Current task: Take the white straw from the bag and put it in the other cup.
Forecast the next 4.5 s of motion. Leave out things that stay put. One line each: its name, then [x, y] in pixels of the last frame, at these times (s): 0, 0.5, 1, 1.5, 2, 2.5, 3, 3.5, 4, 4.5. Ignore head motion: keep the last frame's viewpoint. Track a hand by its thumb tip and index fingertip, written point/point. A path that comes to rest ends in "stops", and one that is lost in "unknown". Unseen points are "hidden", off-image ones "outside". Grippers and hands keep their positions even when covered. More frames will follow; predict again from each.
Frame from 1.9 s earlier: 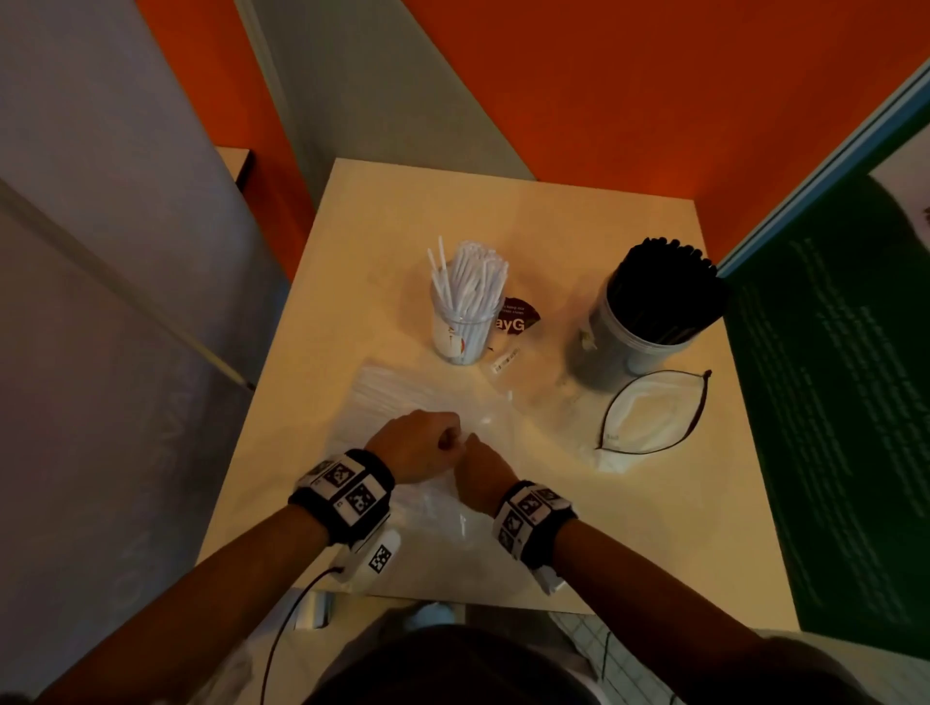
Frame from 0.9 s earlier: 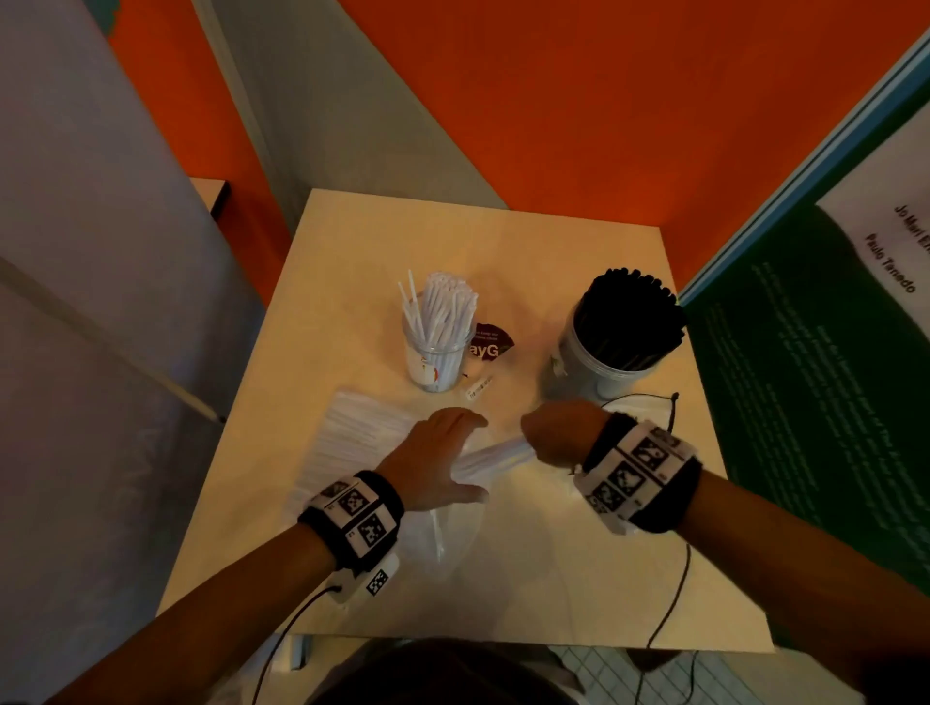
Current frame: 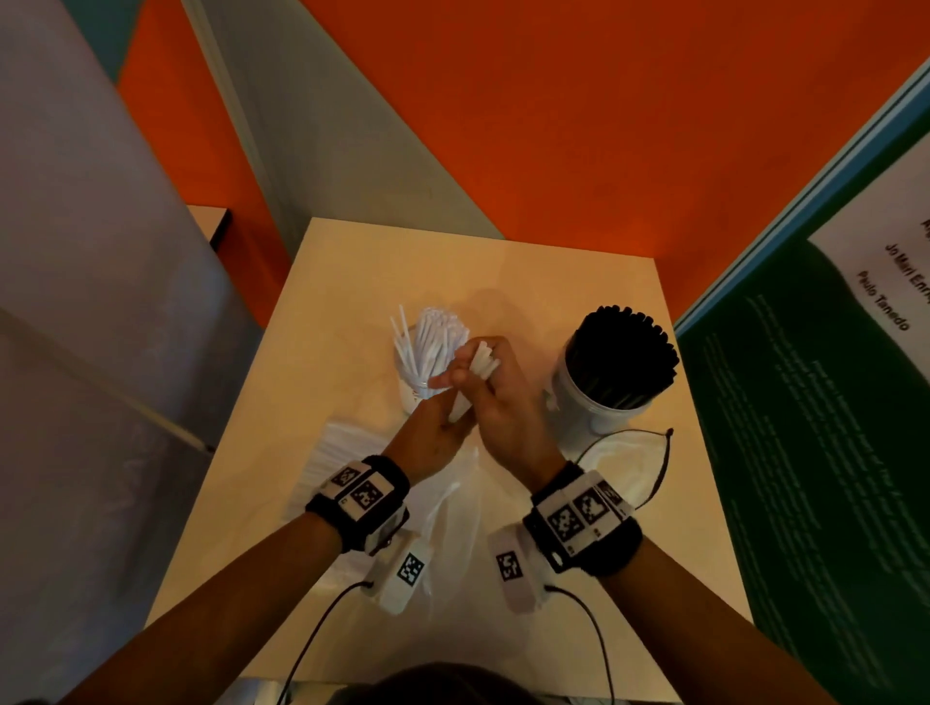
clear plastic bag: [395, 516] [395, 516] [395, 516] [395, 516] [395, 516] [395, 516] [373, 516] [367, 517] [374, 512] [374, 512]
bunch of white straws: [472, 381] [459, 292] hidden hidden hidden hidden hidden hidden hidden hidden
bunch of white straws: hidden hidden hidden hidden hidden hidden hidden hidden [512, 485] [468, 410]
left hand: [482, 403]/[495, 391] [447, 383]/[380, 314] [447, 369]/[392, 293] [442, 363]/[423, 301] [435, 377]/[390, 293] [450, 508]/[414, 501] [417, 509]/[403, 515] [410, 505]/[396, 511] [493, 536]/[495, 441] [476, 417]/[482, 413]
right hand: [459, 372]/[460, 357] [454, 263]/[453, 243] [416, 372]/[449, 314] [407, 350]/[432, 307] [449, 334]/[460, 311] [443, 546]/[424, 536] [407, 537]/[402, 517] [416, 529]/[412, 516] [557, 462]/[559, 459] [452, 358]/[442, 355]

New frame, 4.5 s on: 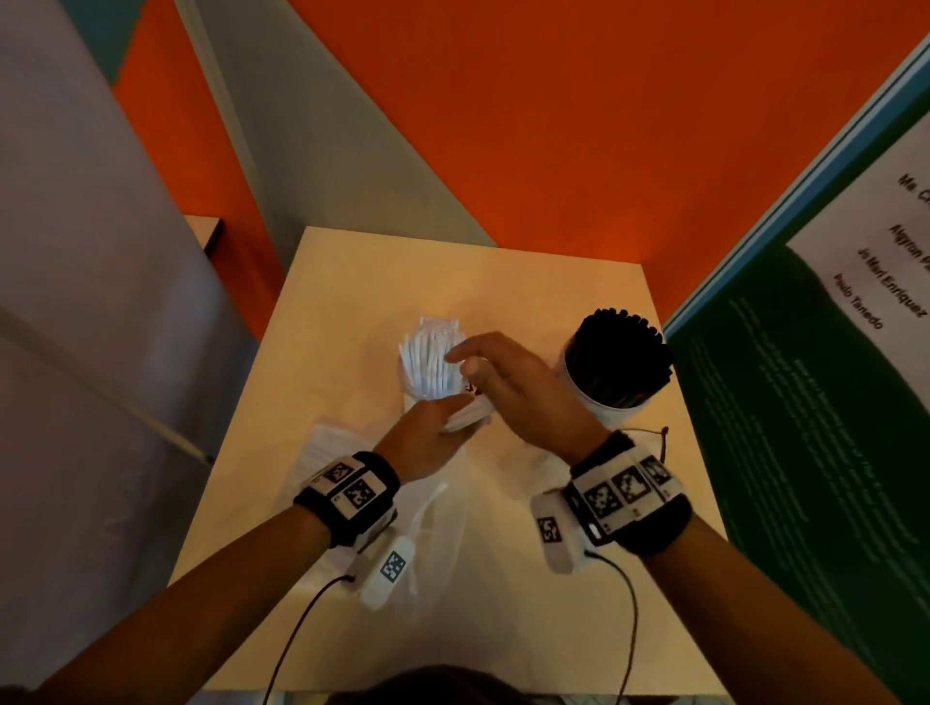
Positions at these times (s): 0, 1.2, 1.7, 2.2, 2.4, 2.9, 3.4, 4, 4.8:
bunch of white straws: hidden hidden hidden hidden hidden [464, 517] [518, 418] [466, 370] hidden
left hand: [483, 417]/[488, 413] [424, 428]/[407, 421] [426, 491]/[411, 501] [423, 499]/[413, 504] [422, 500]/[413, 506] [448, 514]/[426, 498] [505, 432]/[505, 428] [464, 390]/[467, 404] [428, 425]/[417, 413]
right hand: [464, 358]/[452, 355] [503, 399]/[489, 393] [408, 525]/[405, 507] [402, 522]/[404, 511] [404, 532]/[409, 527] [501, 511]/[500, 508] [510, 394]/[528, 398] [499, 292]/[465, 309] [452, 323]/[439, 305]

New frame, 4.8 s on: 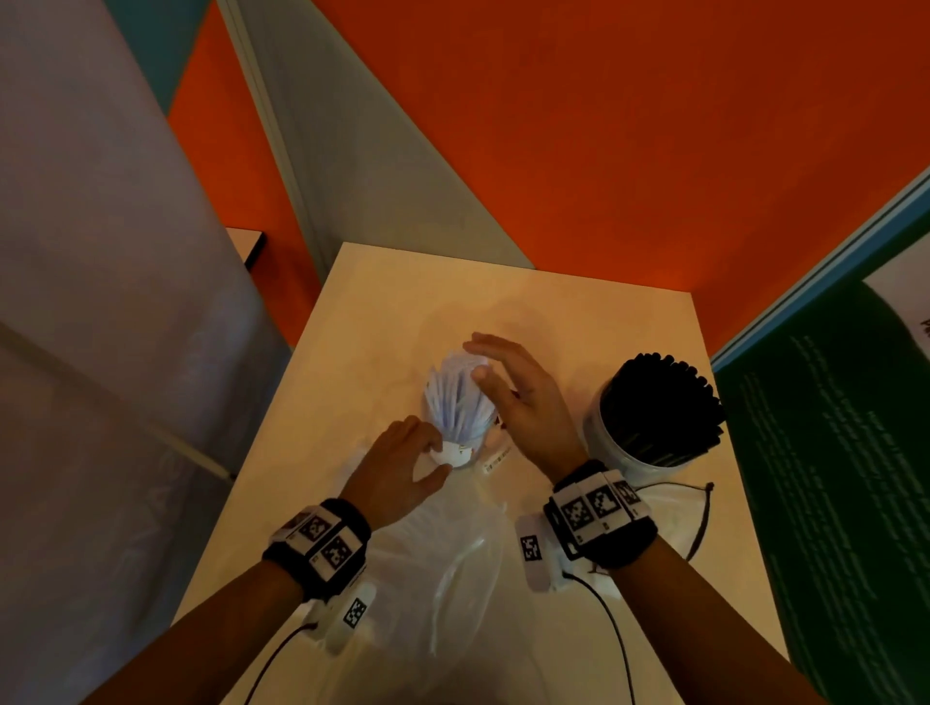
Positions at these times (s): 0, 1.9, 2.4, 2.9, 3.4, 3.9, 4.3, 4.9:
clear plastic bag: [414, 560] [425, 570] [436, 564] stops
bunch of white straws: hidden hidden [536, 570] [513, 446] [492, 404] [493, 362] hidden hidden
left hand: [447, 469]/[436, 455] [462, 568]/[457, 569] [505, 564]/[479, 543] [517, 452]/[525, 466] [506, 430]/[509, 425] [458, 428]/[424, 386] [476, 452]/[439, 351] [483, 415]/[468, 351]
right hand: [477, 369]/[465, 348] [442, 579]/[445, 566] [586, 549]/[587, 542] [501, 420]/[506, 379] [481, 366]/[484, 367] [488, 325]/[487, 320] [456, 435]/[498, 357] [450, 406]/[469, 352]

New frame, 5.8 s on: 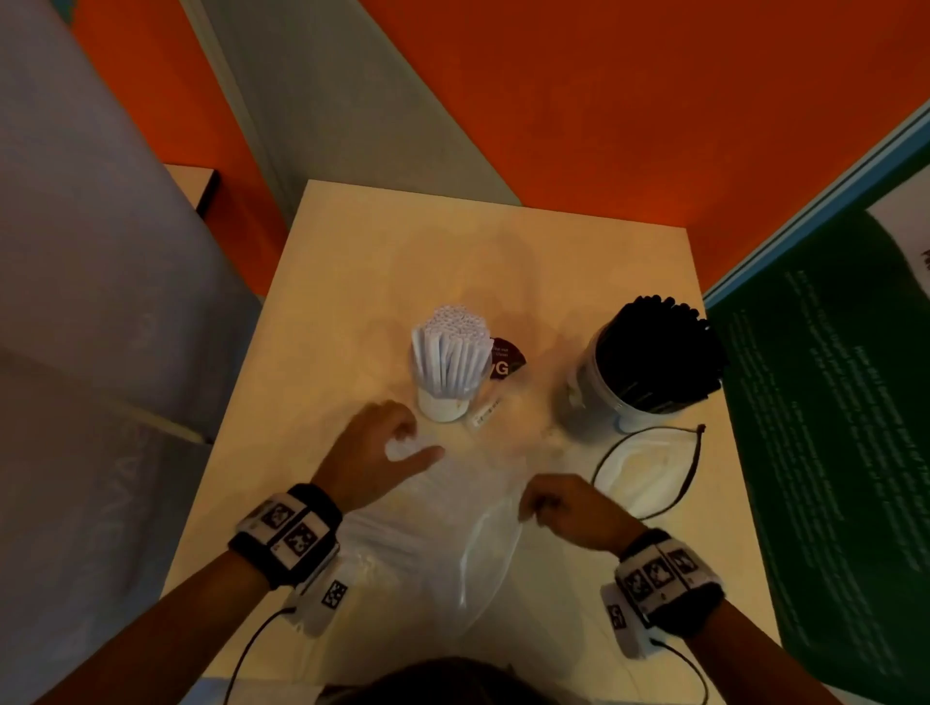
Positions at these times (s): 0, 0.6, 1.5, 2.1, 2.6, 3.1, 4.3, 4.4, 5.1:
clear plastic bag: [433, 531] [414, 521] [403, 532] [420, 526] [420, 526] [420, 526] [414, 537] [408, 539] [392, 558]
bunch of white straws: hidden hidden hidden [561, 521] [504, 390] [512, 296] hidden hidden hidden
left hand: [440, 455]/[411, 439] [463, 519]/[449, 520] [453, 525]/[441, 525] [551, 576]/[541, 463] [488, 417]/[492, 437] [430, 410]/[433, 379] [452, 541]/[432, 546] [448, 541]/[426, 549] [445, 556]/[421, 562]
right hand: [553, 513]/[524, 519] [448, 507]/[443, 514] [435, 526]/[438, 515] [622, 488]/[635, 502] [497, 365]/[511, 309] [512, 265]/[517, 252] [444, 539]/[441, 528] unknown

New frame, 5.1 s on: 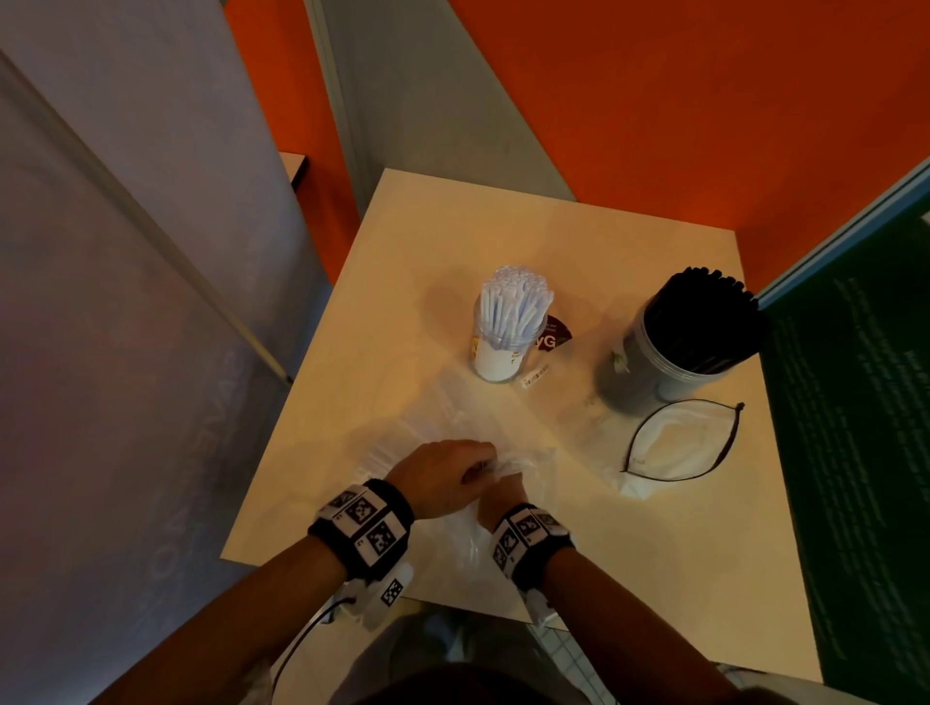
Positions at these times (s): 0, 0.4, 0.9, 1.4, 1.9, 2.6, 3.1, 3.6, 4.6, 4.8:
clear plastic bag: [453, 472] [463, 468] [483, 455] [483, 455] [483, 455] [483, 455] [474, 461] [464, 459] [479, 462] [479, 462]
bunch of white straws: hidden hidden hidden [564, 346] [549, 273] hidden hidden hidden hidden hidden
bunch of white straws: hidden hidden hidden hidden hidden hidden hidden hidden [618, 385] [581, 355]
left hand: [500, 473]/[478, 478] [502, 465]/[486, 468] [609, 468]/[598, 387] [547, 366]/[544, 369] [524, 343]/[499, 310] [526, 418]/[494, 403] [508, 458]/[501, 461] [497, 469]/[492, 470] [623, 420]/[613, 358] [552, 375]/[552, 361]

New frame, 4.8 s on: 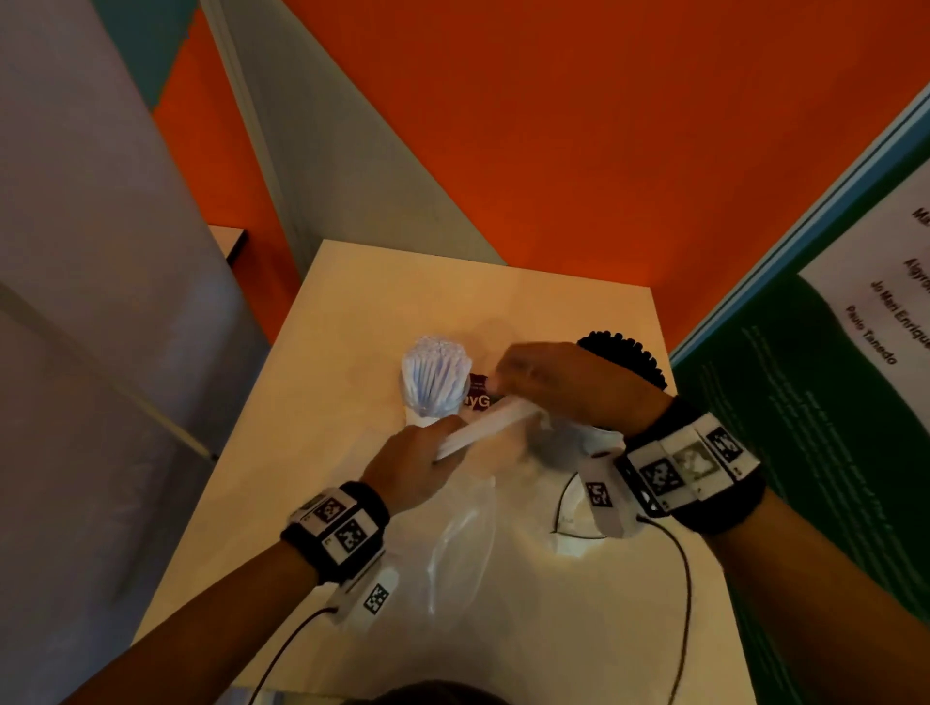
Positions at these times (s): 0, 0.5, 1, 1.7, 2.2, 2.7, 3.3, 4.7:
clear plastic bag: [417, 535] [417, 535] [417, 535] [417, 535] [417, 535] [417, 535] [398, 528] [411, 520]
bunch of white straws: [488, 424] [448, 372] [441, 355] hidden hidden hidden hidden hidden
left hand: [467, 444]/[469, 429] [456, 399]/[453, 376] [446, 411]/[394, 335] [447, 393]/[428, 334] [432, 412]/[396, 320] [460, 510]/[431, 496] [432, 523]/[432, 522] [503, 456]/[497, 396]
right hand: [488, 378]/[501, 389] [442, 352]/[444, 341] [443, 330]/[426, 314] [426, 396]/[451, 338] [446, 398]/[470, 345] [475, 545]/[456, 547] [405, 553]/[407, 517] [527, 414]/[529, 415]

